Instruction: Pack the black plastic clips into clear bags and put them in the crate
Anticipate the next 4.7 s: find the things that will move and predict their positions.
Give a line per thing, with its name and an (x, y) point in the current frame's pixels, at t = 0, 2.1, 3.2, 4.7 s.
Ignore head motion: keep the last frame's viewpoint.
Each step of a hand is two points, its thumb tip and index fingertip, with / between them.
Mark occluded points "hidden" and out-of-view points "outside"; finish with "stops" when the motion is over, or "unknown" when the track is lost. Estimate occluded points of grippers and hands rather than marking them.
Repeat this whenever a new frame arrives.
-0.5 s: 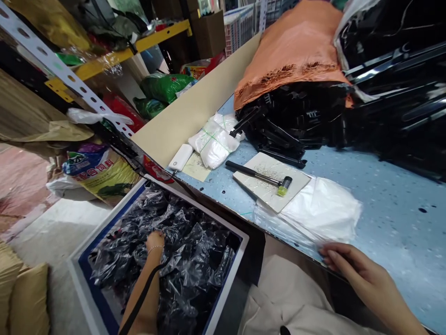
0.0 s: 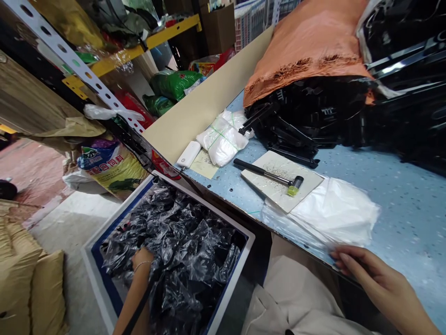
left hand: (154, 245)/(149, 247) (147, 266)/(143, 259) (433, 282)/(433, 269) outside
right hand: (341, 259)/(334, 252) (344, 263)/(334, 255) outside outside

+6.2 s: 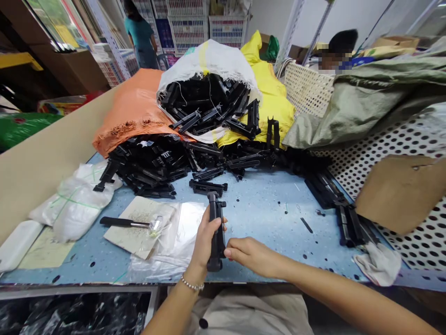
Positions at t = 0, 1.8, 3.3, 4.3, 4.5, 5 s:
pair of black plastic clips: hidden hidden hidden (224, 218) (225, 230) (260, 229)
pair of black plastic clips: hidden (209, 219) (219, 222) (260, 252) stops
pair of black plastic clips: (216, 231) (273, 240) stops
left hand: (221, 216)/(221, 209) (206, 204)/(204, 196) (218, 207)/(221, 211) (226, 205)/(230, 207) (226, 213)/(238, 234) (211, 206)/(218, 208)
right hand: (227, 252)/(232, 265) (221, 244)/(228, 245) (225, 249)/(228, 246) (245, 210)/(239, 198) (235, 199)/(234, 199) (222, 241)/(226, 240)

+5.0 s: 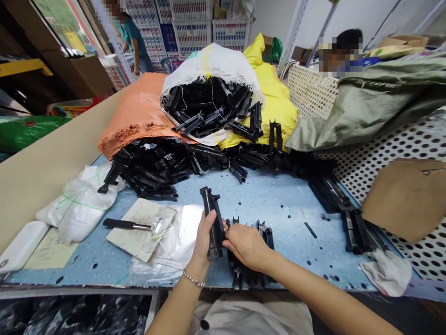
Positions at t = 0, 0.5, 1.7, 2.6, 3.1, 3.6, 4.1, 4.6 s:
pair of black plastic clips: (237, 171) (241, 171) (213, 238) (230, 243) (206, 230) (184, 217) (186, 218) (214, 242)
pair of black plastic clips: (213, 223) (241, 237) stops
clear plastic bag: hidden hidden hidden (187, 236) (186, 240) (176, 243) (179, 243) (189, 239)
left hand: (212, 210)/(219, 212) (222, 238)/(219, 221) (218, 222)/(211, 209) unknown
right hand: (223, 246)/(227, 245) (246, 172)/(245, 175) (239, 250)/(239, 247) (235, 265)/(232, 244) (220, 240)/(217, 235) (201, 218)/(197, 218) (207, 221)/(201, 221) (230, 247)/(219, 251)

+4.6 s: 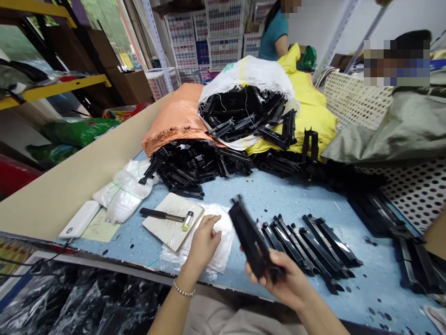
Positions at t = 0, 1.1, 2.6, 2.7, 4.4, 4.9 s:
pair of black plastic clips: (273, 240) (273, 240) (228, 221) (231, 218) hidden hidden
pair of black plastic clips: (293, 245) (293, 245) (293, 245) (293, 245) (267, 252) (268, 247)
right hand: (259, 252)/(246, 254) (288, 262)/(281, 249) (226, 228)/(226, 231) (230, 228)/(229, 228) (274, 265)/(258, 261) (274, 264)/(277, 254)

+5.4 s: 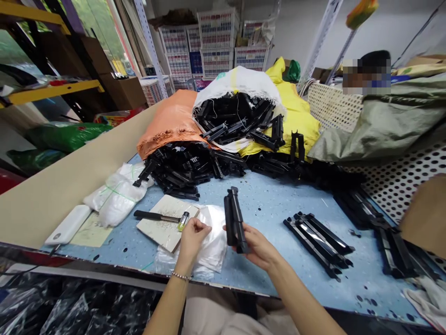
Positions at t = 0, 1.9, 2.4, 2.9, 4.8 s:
pair of black plastic clips: (310, 246) (308, 242) (266, 237) (220, 213) hidden
left hand: (210, 227)/(201, 227) (164, 299)/(168, 292) (212, 226)/(210, 231) (207, 227)/(199, 231) (132, 310)/(134, 309)
right hand: (234, 235)/(231, 232) (327, 258)/(324, 248) (274, 251)/(268, 247) (222, 228)/(223, 226) (336, 245)/(331, 236)

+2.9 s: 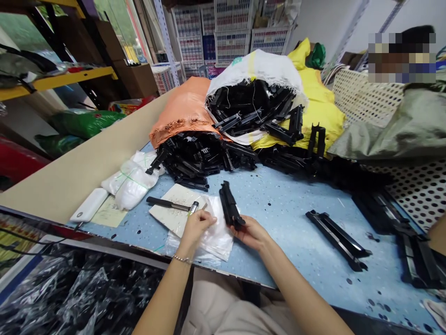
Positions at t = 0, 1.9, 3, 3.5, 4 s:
pair of black plastic clips: (339, 239) (333, 235) (257, 213) (253, 260) (239, 232)
clear plastic bag: hidden (216, 225) (219, 225) (217, 224) (230, 229)
left hand: (217, 218)/(208, 222) (146, 287)/(147, 286) (214, 221)/(215, 222) (226, 232)/(234, 212) (242, 275)/(258, 249)
right hand: (231, 221)/(232, 219) (350, 247)/(345, 238) (257, 225)/(253, 223) (262, 279)/(261, 283) (248, 248)/(250, 247)

